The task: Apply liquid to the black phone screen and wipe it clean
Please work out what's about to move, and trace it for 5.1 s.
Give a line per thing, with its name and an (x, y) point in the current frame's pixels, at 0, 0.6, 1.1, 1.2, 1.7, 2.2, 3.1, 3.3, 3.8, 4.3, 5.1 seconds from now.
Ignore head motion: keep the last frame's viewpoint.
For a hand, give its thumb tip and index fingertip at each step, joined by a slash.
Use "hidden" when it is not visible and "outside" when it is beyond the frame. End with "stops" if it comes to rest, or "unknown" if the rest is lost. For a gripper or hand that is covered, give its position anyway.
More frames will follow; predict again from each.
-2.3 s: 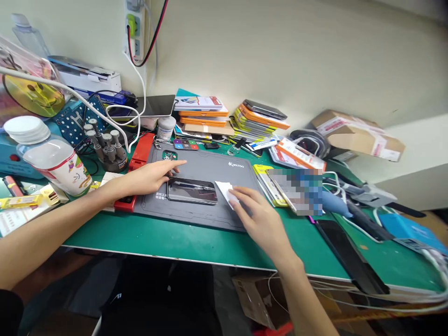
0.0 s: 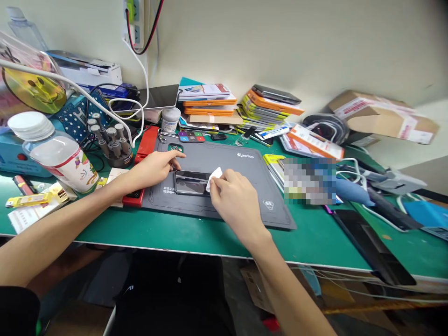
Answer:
white cleaning wipe: (214, 178) (183, 169) (185, 171) (177, 171) (206, 187) (214, 190) (195, 185) (181, 187) (214, 177) (202, 177) (192, 189)
left hand: (166, 166)/(186, 158) (162, 166)/(164, 167) (162, 167)/(164, 167) (163, 166)/(165, 166) (162, 167)/(165, 168) (162, 168)/(165, 168) (163, 171)/(168, 171) (165, 171)/(168, 172) (163, 170)/(167, 171) stops
right hand: (214, 180)/(212, 190) (181, 178)/(180, 182) (185, 177)/(183, 183) (177, 176)/(176, 182) (204, 194)/(195, 189) (213, 199)/(204, 191) (192, 192)/(188, 185) (182, 195)/(180, 185) (212, 182)/(208, 183) (207, 181)/(204, 183) (194, 189)/(190, 192)

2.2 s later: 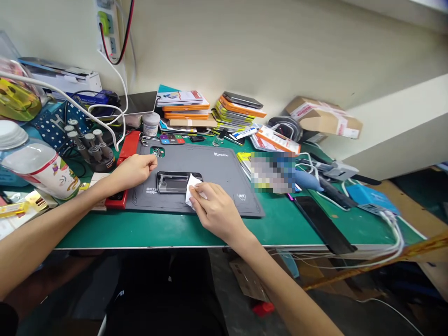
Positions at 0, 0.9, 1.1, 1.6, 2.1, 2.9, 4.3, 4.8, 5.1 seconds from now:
white cleaning wipe: (192, 189) (175, 186) (162, 189) (192, 177) (182, 178) (172, 189) (158, 183) (153, 182) (167, 191)
right hand: (192, 197)/(185, 191) (173, 192)/(170, 186) (164, 195)/(162, 187) (191, 182)/(189, 183) (186, 181)/(185, 183) (174, 189)/(172, 193) (158, 180)/(161, 188) (154, 183)/(154, 186) (170, 194)/(165, 189)

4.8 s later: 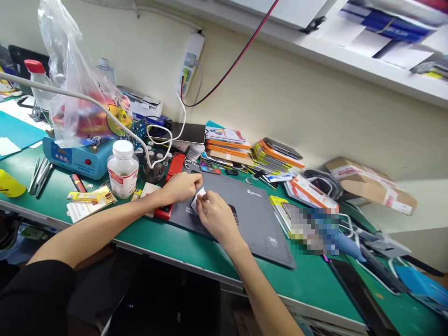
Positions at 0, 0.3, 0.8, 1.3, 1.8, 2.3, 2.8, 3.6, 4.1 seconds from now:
black smartphone: (216, 210) (216, 210) (216, 210) (220, 208) (220, 205) (219, 203) (221, 195) (222, 203) (215, 202)
white cleaning wipe: (198, 199) (210, 212) (244, 210) (252, 204) (255, 199) stops
left hand: (191, 187)/(194, 190) (190, 185)/(196, 189) (202, 191)/(199, 193) (207, 219)/(203, 193) (206, 215)/(208, 189) (209, 210)/(208, 187) (223, 180)/(219, 163) (216, 212)/(247, 195) (228, 215)/(223, 206)
right hand: (198, 200)/(194, 202) (212, 215)/(206, 209) (244, 203)/(243, 204) (253, 200)/(250, 194) (222, 209)/(218, 195) (220, 214)/(223, 195) (241, 200)/(228, 181) (243, 206)/(239, 207) (246, 213)/(232, 215)

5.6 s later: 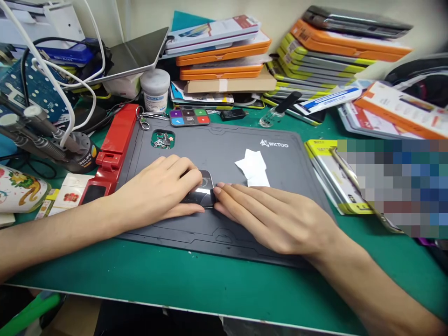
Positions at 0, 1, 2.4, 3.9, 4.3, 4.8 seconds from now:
left hand: (202, 213)/(191, 188) (197, 206)/(199, 184) stops
right hand: (222, 203)/(217, 194) (225, 204)/(217, 202) (211, 206)/(204, 168) (216, 201)/(207, 169) (215, 201)/(205, 168) (213, 203)/(202, 170)

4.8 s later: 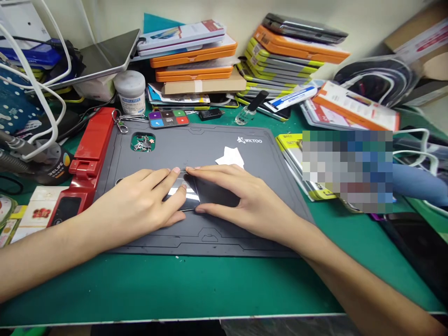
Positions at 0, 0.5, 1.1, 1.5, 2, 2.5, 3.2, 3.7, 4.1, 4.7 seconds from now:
black smartphone: (167, 193) (165, 196) (158, 198) stops
left hand: (182, 213)/(179, 188) (167, 194)/(183, 189) (147, 184)/(181, 179) (150, 192)/(180, 176) (157, 195)/(167, 179) (157, 197)/(166, 181) (156, 198)/(150, 180) (162, 196)/(148, 179) (171, 189)/(149, 179) (174, 190)/(150, 176)

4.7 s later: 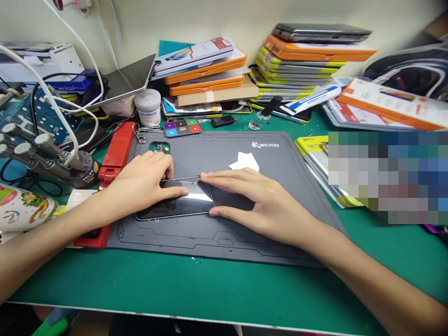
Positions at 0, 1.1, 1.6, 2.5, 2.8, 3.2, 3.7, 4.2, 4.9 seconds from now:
black smartphone: (175, 199) (174, 199) (178, 198) (180, 197) (180, 197) (182, 196) (184, 199) (184, 200) (186, 197)
left hand: (190, 193)/(167, 180) (182, 195)/(167, 181) (188, 207)/(180, 194) (185, 219)/(178, 199) (184, 216)/(179, 200) (189, 217)/(183, 192) (197, 217)/(192, 182) (197, 216)/(194, 175) (196, 217)/(192, 180)
right hand: (212, 205)/(198, 181) (212, 206)/(200, 177) (211, 207)/(202, 175) (215, 205)/(206, 179) (215, 208)/(204, 184) (217, 197)/(201, 168) (216, 202)/(195, 186) (216, 220)/(194, 204) (211, 210)/(199, 173)

